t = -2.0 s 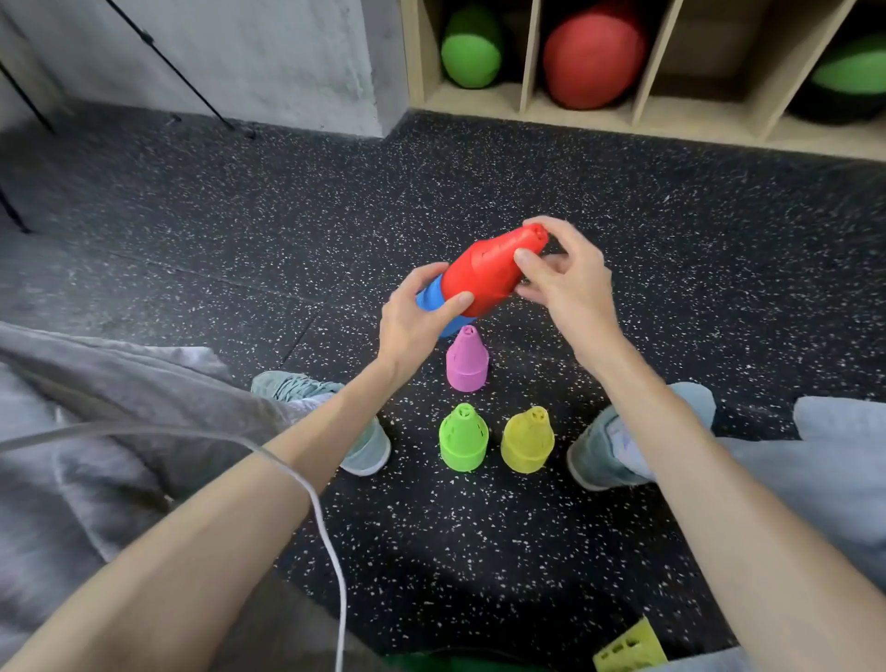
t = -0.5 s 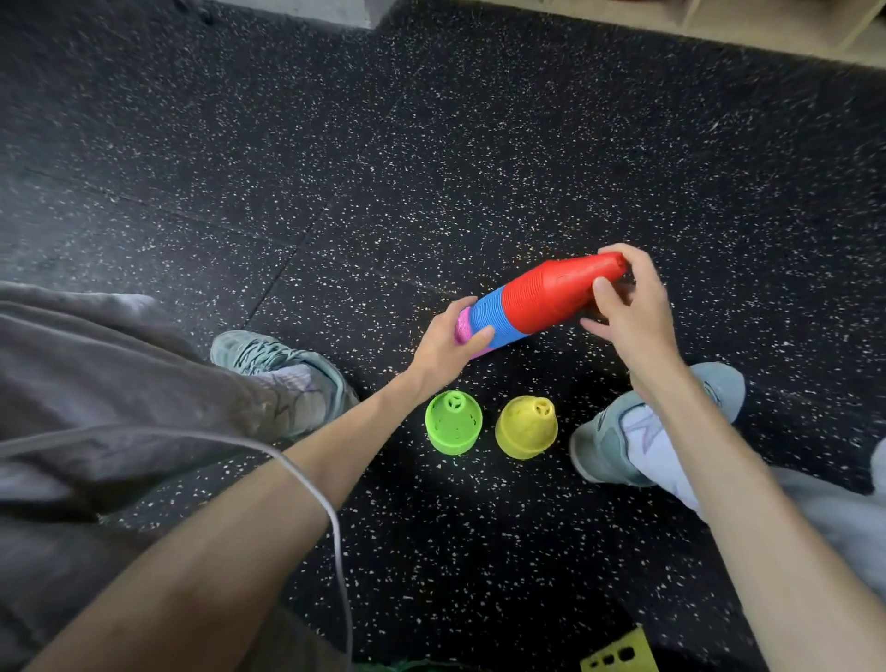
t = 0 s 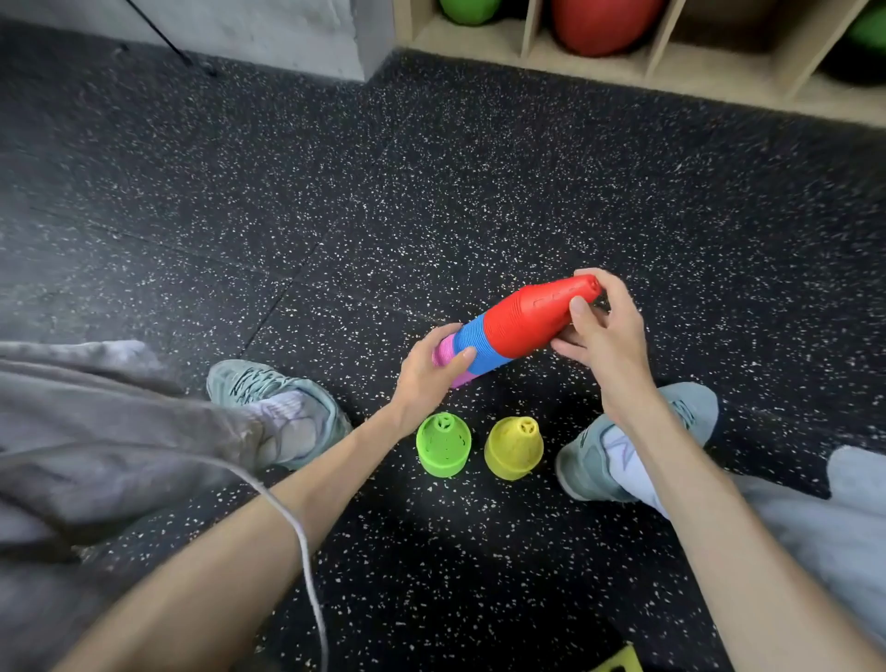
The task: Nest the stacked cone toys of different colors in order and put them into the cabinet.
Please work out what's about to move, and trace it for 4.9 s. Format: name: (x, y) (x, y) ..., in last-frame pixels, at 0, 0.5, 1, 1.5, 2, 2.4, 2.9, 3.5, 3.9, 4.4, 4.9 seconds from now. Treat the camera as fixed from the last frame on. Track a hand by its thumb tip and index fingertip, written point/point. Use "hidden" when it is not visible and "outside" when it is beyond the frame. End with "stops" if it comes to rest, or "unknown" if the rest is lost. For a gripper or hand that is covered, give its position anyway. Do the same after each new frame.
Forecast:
red and blue cone stack: (521, 323) (485, 285) (483, 321) (468, 361) (521, 332) (523, 324) (531, 280) (642, 269) (614, 308) (623, 305) (658, 310)
pink cone stack: (447, 355) (416, 369) (428, 443) (442, 462) (470, 421) (476, 408) (472, 389) (560, 412) (559, 430) (561, 410) (586, 391)
green cone stack: (443, 445) (443, 445) (443, 445) (443, 445) (451, 441) (455, 435) (456, 403) (525, 411) (528, 438) (525, 429) (539, 419)
left hand: (470, 350)/(459, 328) (454, 355)/(428, 310) (457, 423)/(435, 360) (443, 442)/(437, 392) (469, 453)/(457, 392) (467, 448)/(453, 390) (467, 418)/(447, 356) (541, 428)/(519, 353) (542, 452)/(520, 386) (535, 451)/(514, 391) (533, 468)/(517, 402)
right hand: (575, 301)/(574, 271) (552, 215)/(549, 171) (518, 238)/(518, 204) (493, 292)/(491, 266) (565, 267)/(562, 246) (573, 256)/(568, 237) (600, 193)/(596, 167) (776, 146)/(766, 103) (692, 214)/(687, 181) (720, 219)/(711, 195) (757, 234)/(744, 218)

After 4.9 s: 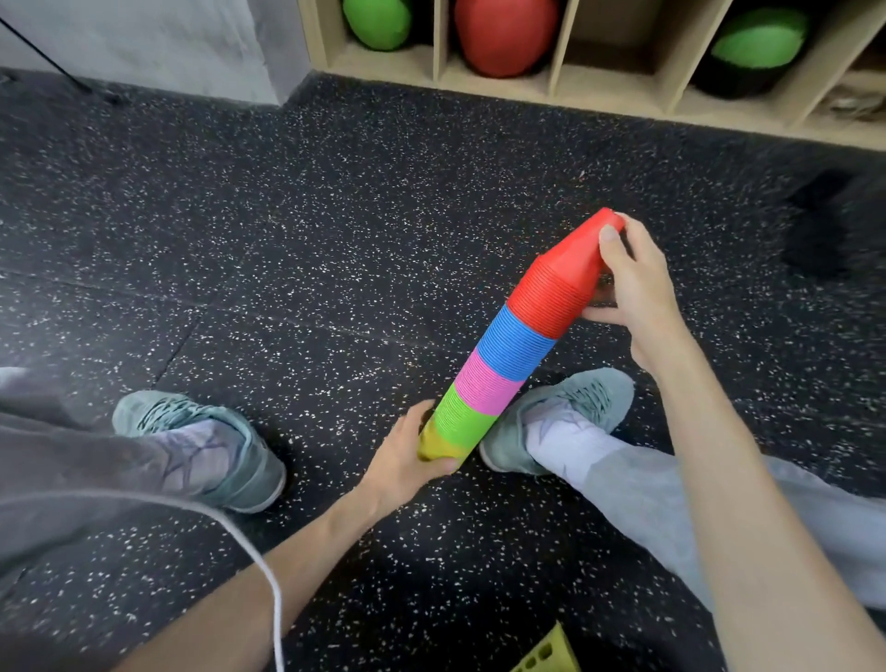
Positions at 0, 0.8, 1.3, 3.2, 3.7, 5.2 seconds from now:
red and blue cone stack: (545, 302) (516, 273) (406, 1) hidden hidden outside
pink cone stack: (486, 384) (439, 358) (267, 199) hidden hidden outside
green cone stack: (462, 418) (408, 393) (145, 275) hidden hidden outside
yellow cone stack: (440, 445) (381, 414) (133, 306) hidden hidden outside
left hand: (456, 467)/(437, 404) (407, 434)/(387, 377) (260, 324)/(209, 227) unknown
right hand: (609, 227)/(602, 214) (601, 195)/(595, 171) outside unknown

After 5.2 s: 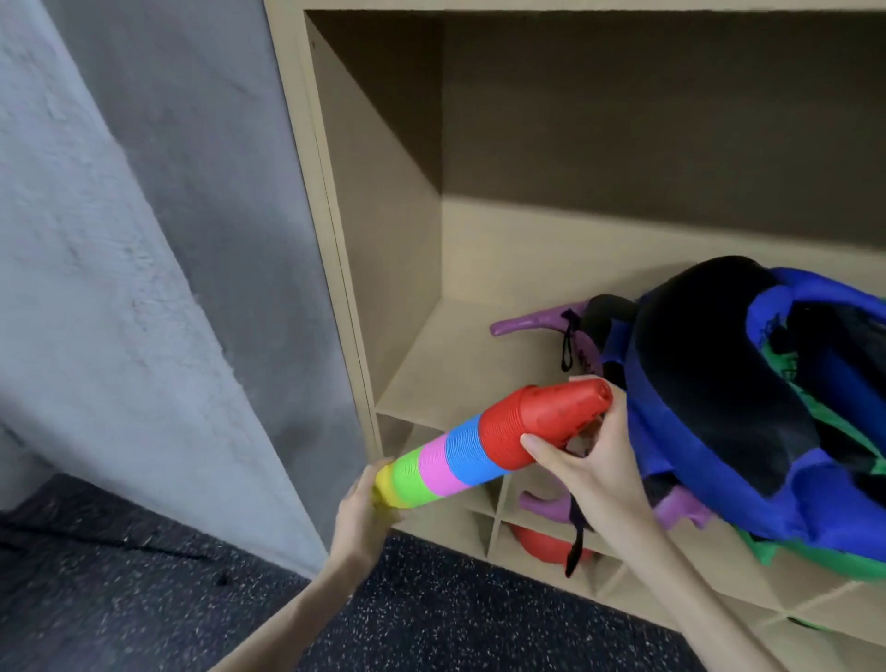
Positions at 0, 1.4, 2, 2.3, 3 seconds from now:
red and blue cone stack: (515, 431) (457, 279) (456, 255) (456, 243) (452, 235)
pink cone stack: (442, 467) (451, 314) (454, 290) (454, 279) (451, 269)
green cone stack: (413, 479) (449, 324) (453, 299) (454, 288) (452, 279)
yellow cone stack: (386, 486) (449, 332) (453, 307) (454, 296) (454, 288)
left hand: (397, 506)/(400, 467) (454, 348)/(441, 332) (457, 327)/(440, 299) (456, 309)/(439, 288) (447, 303)/(437, 287)
right hand: (525, 448)/(566, 384) (450, 274)/(456, 245) (450, 249)/(460, 221) (452, 239)/(464, 213) (450, 229)/(460, 205)

